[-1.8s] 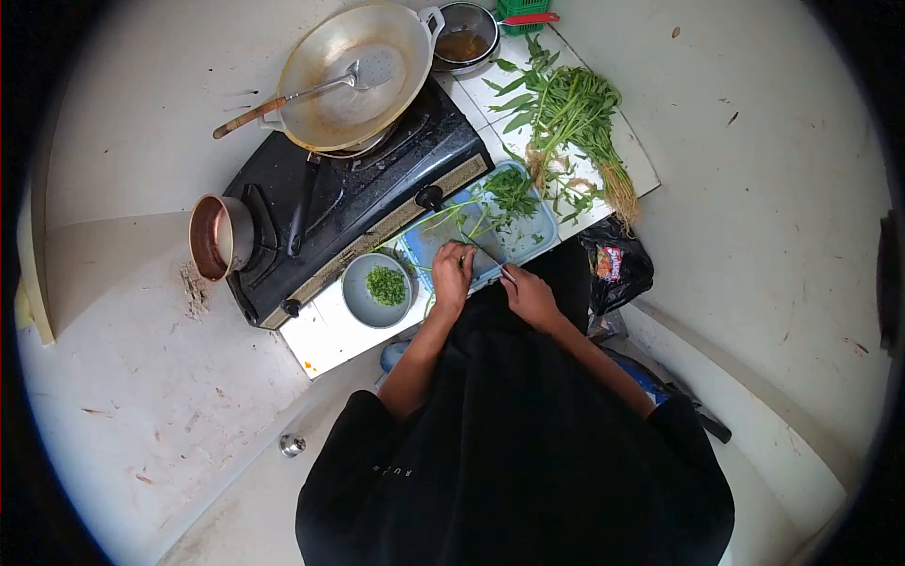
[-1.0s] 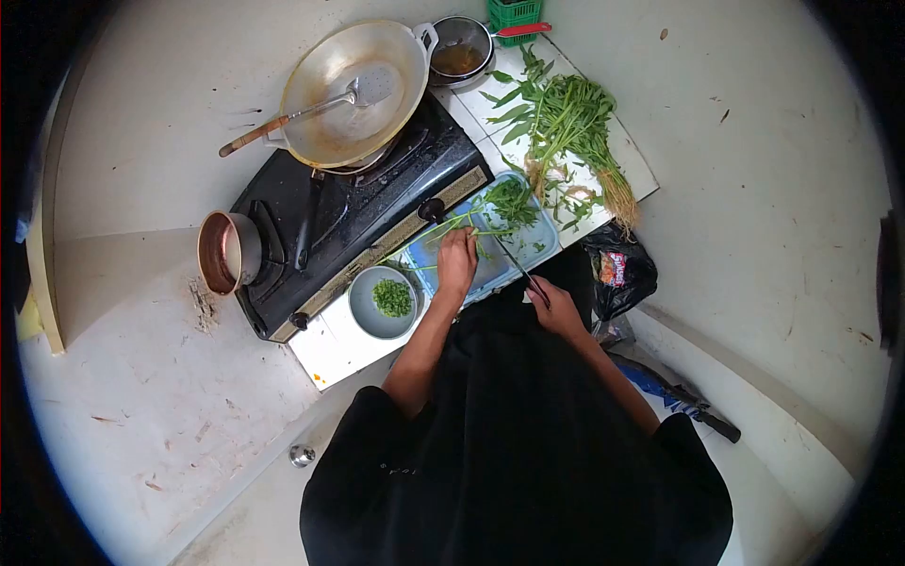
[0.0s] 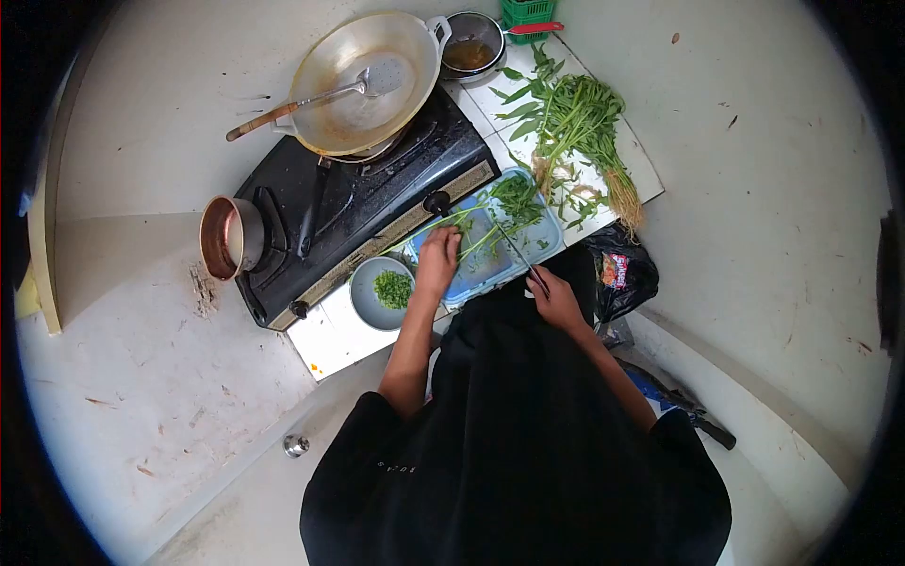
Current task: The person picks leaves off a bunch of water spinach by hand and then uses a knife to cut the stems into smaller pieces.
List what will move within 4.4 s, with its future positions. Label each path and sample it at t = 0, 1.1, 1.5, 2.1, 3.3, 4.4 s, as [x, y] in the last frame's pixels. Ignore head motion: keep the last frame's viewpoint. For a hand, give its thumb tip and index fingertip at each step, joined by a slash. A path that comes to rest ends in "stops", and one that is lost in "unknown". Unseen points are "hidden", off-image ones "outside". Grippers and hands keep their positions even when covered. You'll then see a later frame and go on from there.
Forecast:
kitchen knife with red handle: [522, 258] [505, 270] [500, 277] [499, 282] [517, 276] [568, 251]
water spinach stem: [470, 250] [479, 249] [478, 249] [476, 252] [493, 238] hidden
left hand: [459, 235]/[456, 224] [467, 259]/[465, 252] [466, 259]/[465, 255] [465, 263]/[462, 258] [466, 256]/[460, 255] [493, 224]/[483, 214]
right hand: [530, 279]/[531, 266] [515, 286]/[514, 274] [510, 292]/[508, 279] [507, 298]/[507, 284] [527, 296]/[527, 279] [582, 278]/[583, 261]

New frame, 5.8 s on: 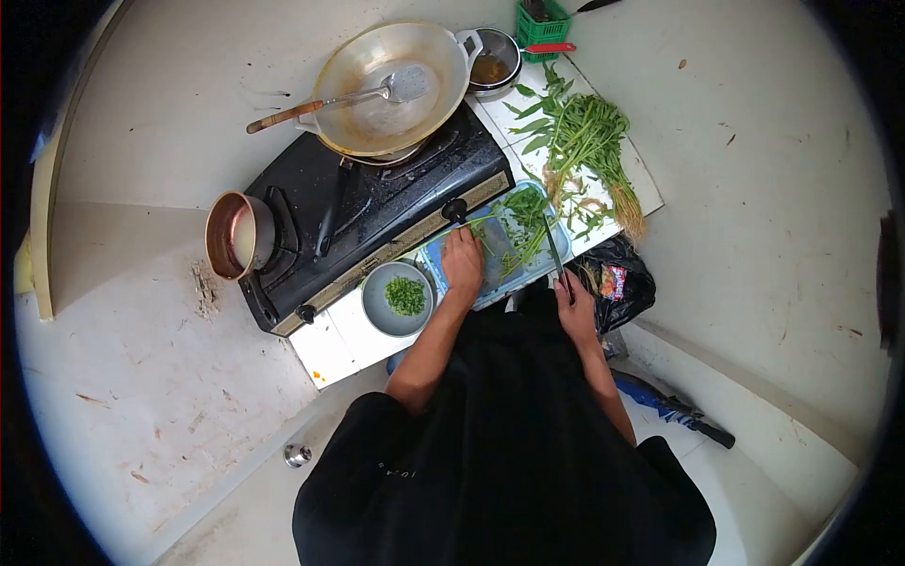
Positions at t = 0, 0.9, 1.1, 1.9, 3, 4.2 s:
kitchen knife with red handle: [557, 259] [534, 259] [535, 259] [535, 262] [531, 258] [530, 256]
long water spinach stem: [472, 222] [466, 227] [469, 225] [463, 233] [446, 254] [451, 233]
left hand: [476, 235]/[467, 231] [489, 236]/[475, 223] [483, 238]/[478, 226] [476, 251]/[470, 243] [433, 276]/[433, 265] [462, 229]/[461, 223]
right hand: [558, 278]/[562, 264] [536, 279]/[541, 264] [537, 280]/[543, 265] [536, 282]/[542, 267] [534, 274]/[538, 260] [532, 272]/[535, 258]

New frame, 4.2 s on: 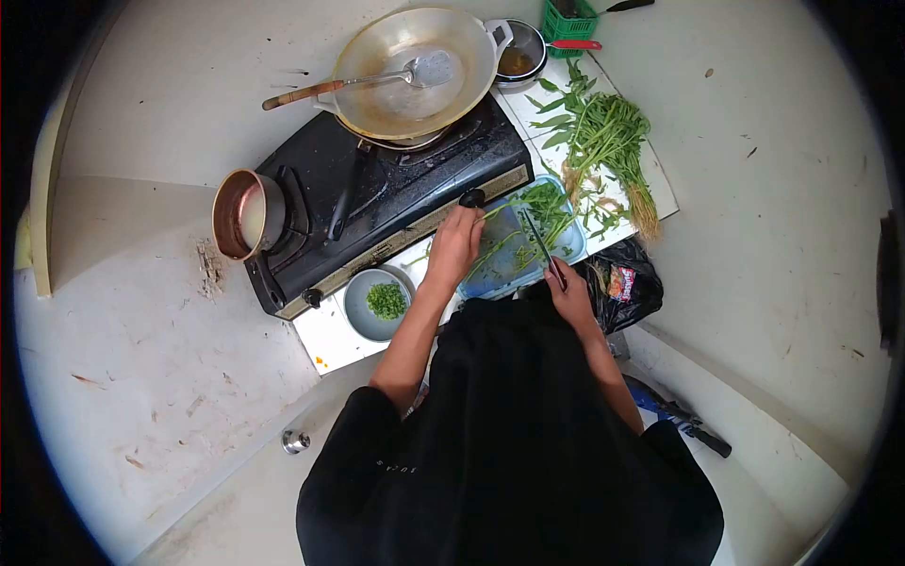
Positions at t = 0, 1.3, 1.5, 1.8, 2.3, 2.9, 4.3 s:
kitchen knife with red handle: [546, 252] [551, 252] [554, 252] [550, 249] [566, 248] [588, 249] [517, 258]
long water spinach stem: [470, 224] [482, 231] [479, 227] [490, 229] [501, 244] [499, 232] [479, 247]
left hand: [482, 220]/[481, 214] [491, 231]/[488, 233] [482, 226]/[479, 227] [502, 237]/[492, 231] [516, 246]/[511, 244] [504, 233]/[504, 225] [489, 240]/[489, 234]
right hand: [547, 269]/[551, 254] [549, 265]/[555, 253] [552, 264]/[557, 251] [546, 262]/[551, 249] [562, 263]/[568, 253] [579, 262]/[586, 253] [523, 273]/[524, 263]

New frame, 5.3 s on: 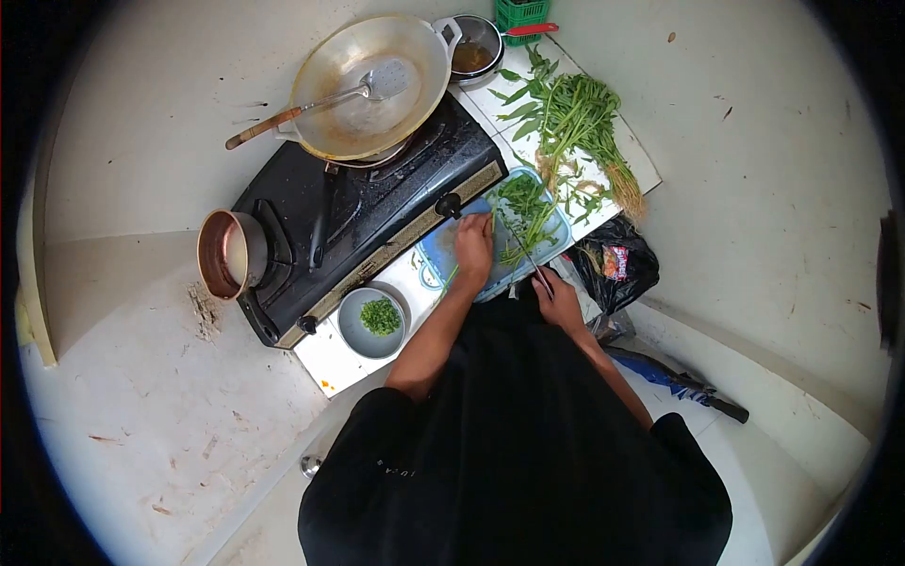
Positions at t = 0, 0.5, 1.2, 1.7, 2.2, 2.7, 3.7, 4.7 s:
kitchen knife with red handle: [530, 260] [537, 265] [516, 271] [514, 264] [509, 261] [526, 273] [514, 271] [473, 245]
left hand: [490, 218]/[489, 211] [476, 240]/[471, 227] [476, 246]/[476, 241] [476, 246]/[476, 242] [475, 247]/[476, 242] [475, 235]/[476, 229] [465, 247]/[468, 240] [467, 281]/[467, 272]
right hand: [536, 279]/[537, 266] [540, 277]/[540, 265] [521, 285]/[521, 271] [521, 279]/[522, 264] [516, 278]/[516, 265] [531, 284]/[530, 272] [519, 289]/[519, 276] [543, 250]/[539, 238]

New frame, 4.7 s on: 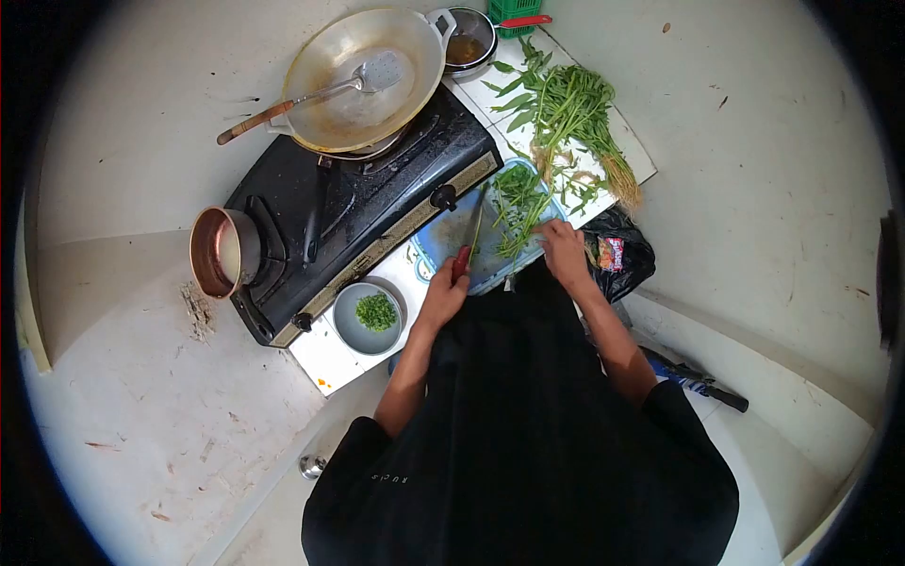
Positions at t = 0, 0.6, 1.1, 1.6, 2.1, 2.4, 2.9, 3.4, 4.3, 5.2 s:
kitchen knife with red handle: [470, 236] [458, 244] [436, 244] [442, 243] [468, 240] [489, 227] [493, 235] [519, 230] [507, 240] [499, 244]
small bunch of cut stems: [519, 238] [519, 233] [474, 239] [472, 231] [456, 232] [456, 232] [464, 233] [460, 242] [444, 239] [454, 232]
left hand: [464, 273]/[463, 264] [454, 277]/[453, 272] [438, 274]/[435, 272] [440, 271]/[435, 272] [468, 267]/[462, 266] [487, 261]/[488, 243] [472, 222]/[460, 236] [459, 230]/[458, 229] [449, 237]/[450, 231] [460, 226]/[459, 221]
right hand: [540, 240]/[536, 229] [538, 223]/[535, 218] [483, 236]/[468, 234] [493, 231]/[485, 219] [474, 250]/[470, 238] [480, 250]/[482, 236] [487, 252]/[489, 240] [514, 242]/[517, 233] [511, 258]/[511, 245] [507, 260]/[506, 247]

